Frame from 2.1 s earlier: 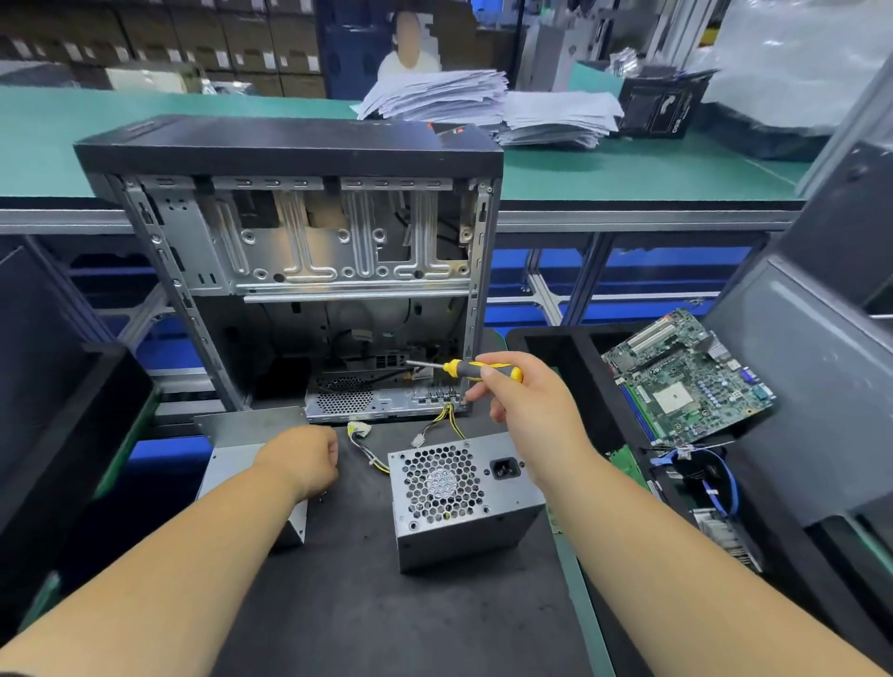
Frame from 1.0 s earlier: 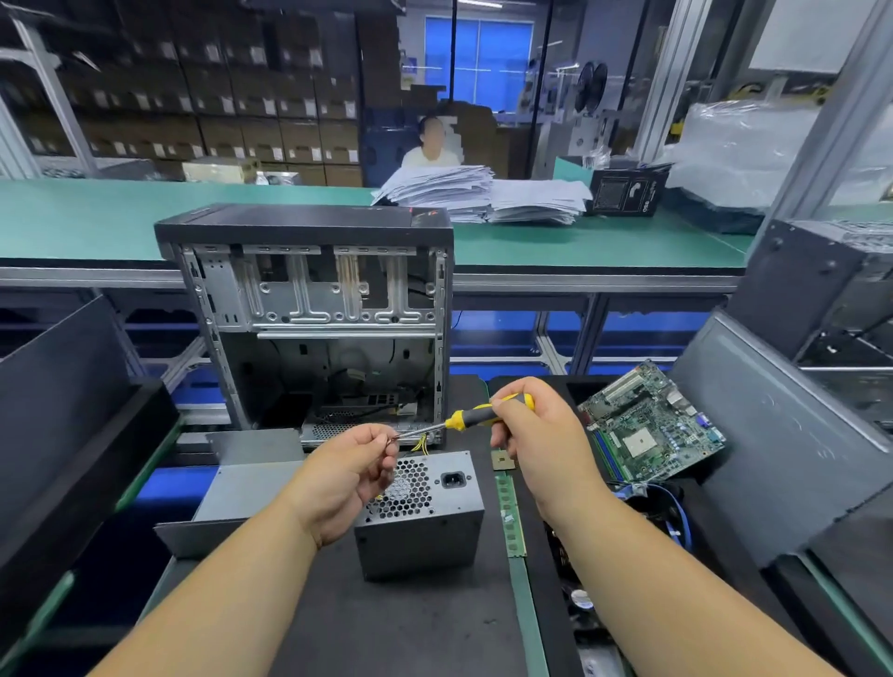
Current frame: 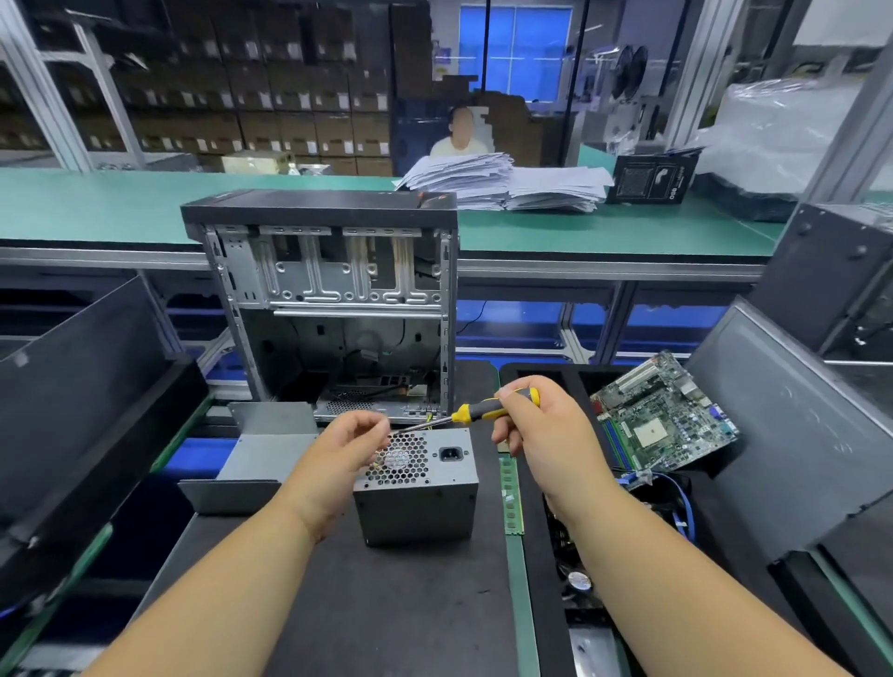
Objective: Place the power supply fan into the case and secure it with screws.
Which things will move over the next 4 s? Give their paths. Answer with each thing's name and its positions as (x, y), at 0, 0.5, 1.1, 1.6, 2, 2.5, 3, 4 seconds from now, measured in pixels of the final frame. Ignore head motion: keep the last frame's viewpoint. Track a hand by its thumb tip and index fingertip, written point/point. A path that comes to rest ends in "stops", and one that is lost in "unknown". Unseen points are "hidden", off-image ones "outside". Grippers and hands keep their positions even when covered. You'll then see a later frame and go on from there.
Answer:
yellow and black screwdriver: (467, 413) (453, 432) (440, 431) (424, 425) stops
small metal screw: (389, 433) (428, 478) stops
left hand: (387, 424)/(390, 424) (371, 478)/(365, 480) (370, 478)/(360, 478) (370, 476)/(353, 470) (372, 472)/(358, 471) (372, 473)/(363, 482) (372, 480)/(364, 483) (372, 481)/(365, 488)
right hand: (502, 390)/(494, 399) (465, 405)/(463, 412) (442, 403)/(445, 409) (422, 407)/(418, 405) (404, 386)/(449, 401) (411, 393)/(427, 392) (411, 393)/(424, 388) (403, 396)/(417, 396)

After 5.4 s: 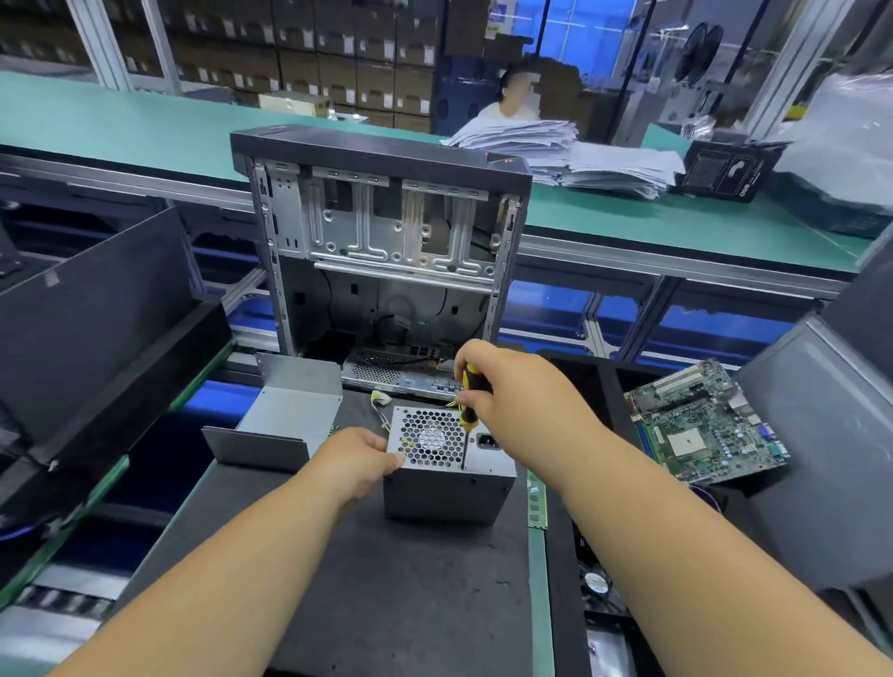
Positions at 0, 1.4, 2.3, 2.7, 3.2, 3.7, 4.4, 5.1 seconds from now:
yellow and black screwdriver: (469, 415) (393, 343) (392, 348) (393, 346) (401, 347) (409, 317) (404, 315) (416, 324)
small metal screw: hidden hidden hidden hidden (334, 417) (359, 359) (365, 352) (366, 355)
left hand: (403, 454)/(394, 458) (312, 407)/(321, 404) (323, 419)/(332, 423) (327, 419)/(338, 418) (337, 404)/(334, 404) (363, 366)/(354, 351) (368, 359)/(364, 348) (375, 372)/(370, 362)
right hand: (458, 387)/(467, 381) (409, 331)/(404, 322) (408, 339)/(402, 328) (413, 338)/(403, 328) (420, 338)/(412, 327) (435, 305)/(431, 292) (429, 304)/(422, 290) (437, 311)/(435, 302)

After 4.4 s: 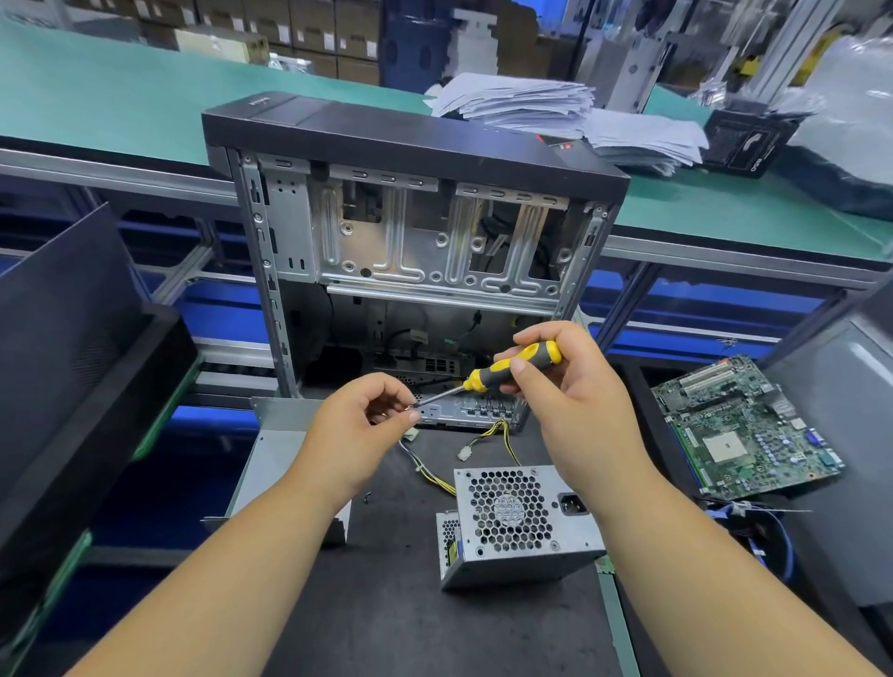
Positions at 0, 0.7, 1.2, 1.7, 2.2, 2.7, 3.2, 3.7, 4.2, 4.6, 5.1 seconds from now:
yellow and black screwdriver: (487, 378) (510, 394) (606, 450) (625, 493) (561, 502) (529, 517) (521, 518) (516, 525) (510, 533) stops
small metal screw: (413, 408) (435, 429) (516, 508) (528, 563) (510, 583) (487, 573) stops
left hand: (415, 414)/(414, 404) (433, 435)/(434, 432) (505, 502)/(513, 478) (517, 547)/(533, 514) (489, 572)/(494, 525) (484, 566)/(490, 547) (479, 555)/(486, 558) (477, 557)/(482, 555) (479, 560)/(483, 556) (478, 559)/(482, 554) (478, 558)/(483, 547)
right hand: (517, 361)/(512, 345) (535, 373)/(538, 366) (604, 422)/(642, 383) (635, 457)/(670, 414) (557, 477)/(575, 429) (523, 491)/(532, 448) (511, 498)/(515, 457) (506, 511)/(506, 490) (480, 483)/(527, 488) (490, 466)/(546, 476) (479, 476)/(527, 482)

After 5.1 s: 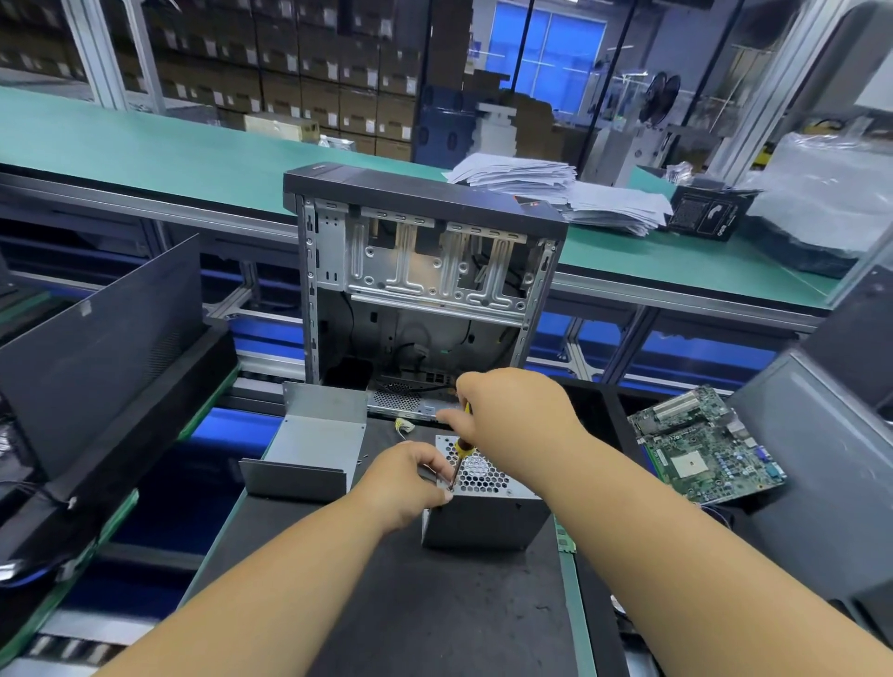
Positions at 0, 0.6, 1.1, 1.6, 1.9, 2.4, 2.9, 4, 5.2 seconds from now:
yellow and black screwdriver: (463, 445) (462, 447) (466, 447) (469, 445) (470, 446) (466, 441) (452, 438) (461, 441) (516, 407)
left hand: (447, 495)/(450, 481) (448, 496)/(450, 481) (443, 493)/(441, 467) (444, 477)/(437, 480) (445, 477)/(434, 482) (443, 474)/(435, 479) (435, 484)/(441, 483) (435, 479)/(434, 482) (409, 465)/(415, 464)
right hand: (443, 405)/(476, 410) (464, 409)/(458, 395) (465, 409)/(472, 407) (459, 419)/(478, 406) (456, 399)/(501, 412) (458, 409)/(471, 408) (459, 424)/(426, 403) (455, 426)/(448, 405) (531, 401)/(533, 391)

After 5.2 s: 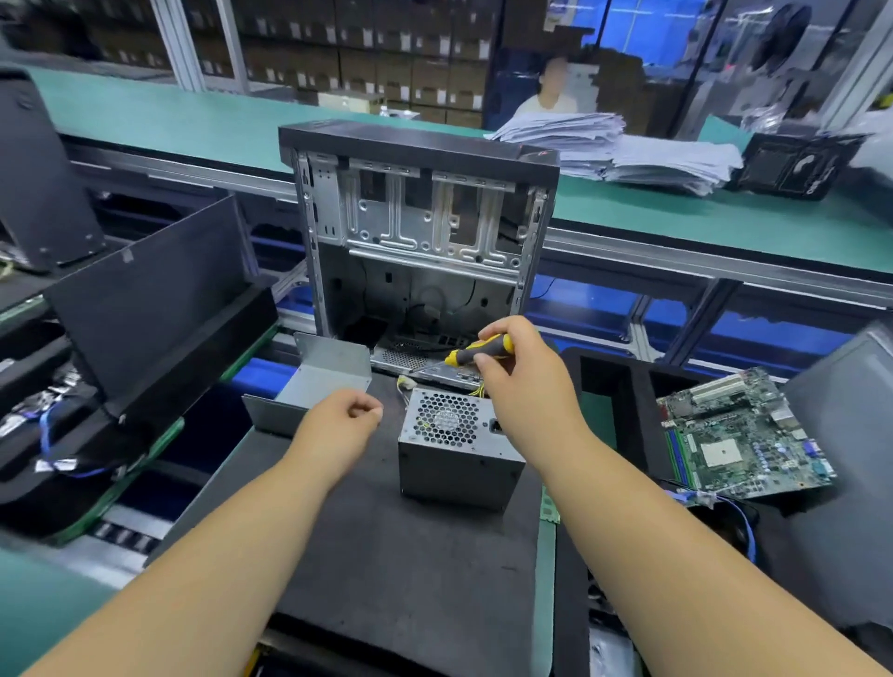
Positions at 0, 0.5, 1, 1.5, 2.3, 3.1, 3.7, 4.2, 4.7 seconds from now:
yellow and black screwdriver: (463, 356) (436, 335) (444, 325) (457, 318) (434, 283) (451, 295) (468, 300) (440, 329) (436, 333)
small metal screw: hidden hidden hidden (382, 384) (391, 311) (405, 307) (414, 324) (414, 379) (415, 381)
left hand: (376, 412)/(381, 411) (351, 405)/(351, 402) (362, 417)/(357, 415) (385, 382)/(379, 384) (386, 318)/(393, 308) (404, 323)/(409, 312) (419, 337)/(424, 323) (418, 401)/(423, 393) (419, 399)/(425, 391)
right hand: (483, 351)/(480, 340) (454, 332)/(449, 320) (461, 326)/(454, 311) (477, 316)/(473, 302) (460, 283)/(454, 265) (477, 298)/(469, 283) (490, 282)/(498, 268) (442, 314)/(445, 289) (437, 319)/(440, 293)

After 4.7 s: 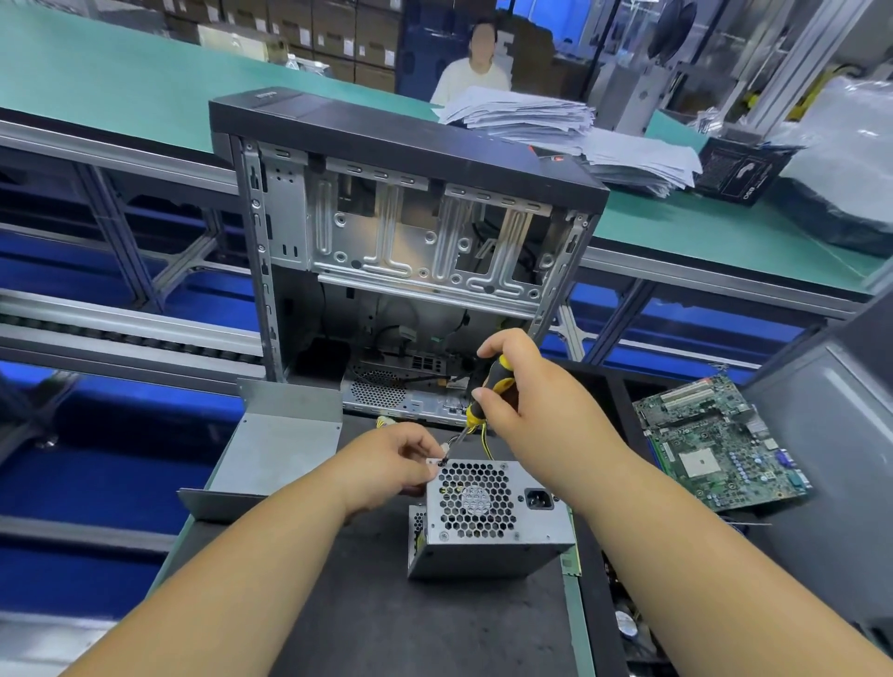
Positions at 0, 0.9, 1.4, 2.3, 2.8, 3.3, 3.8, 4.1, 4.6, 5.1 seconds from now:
yellow and black screwdriver: (479, 410) (462, 413) (463, 415) (469, 417) (472, 416) (470, 414) (466, 413) (467, 412) (462, 417) (472, 418)
right hand: (476, 390)/(480, 357) (461, 402)/(450, 387) (457, 372)/(469, 373) (445, 356)/(506, 377) (444, 355)/(508, 385) (452, 355)/(507, 381) (451, 362)/(500, 370) (462, 364)/(480, 369) (465, 375)/(478, 380) (478, 353)/(508, 378)

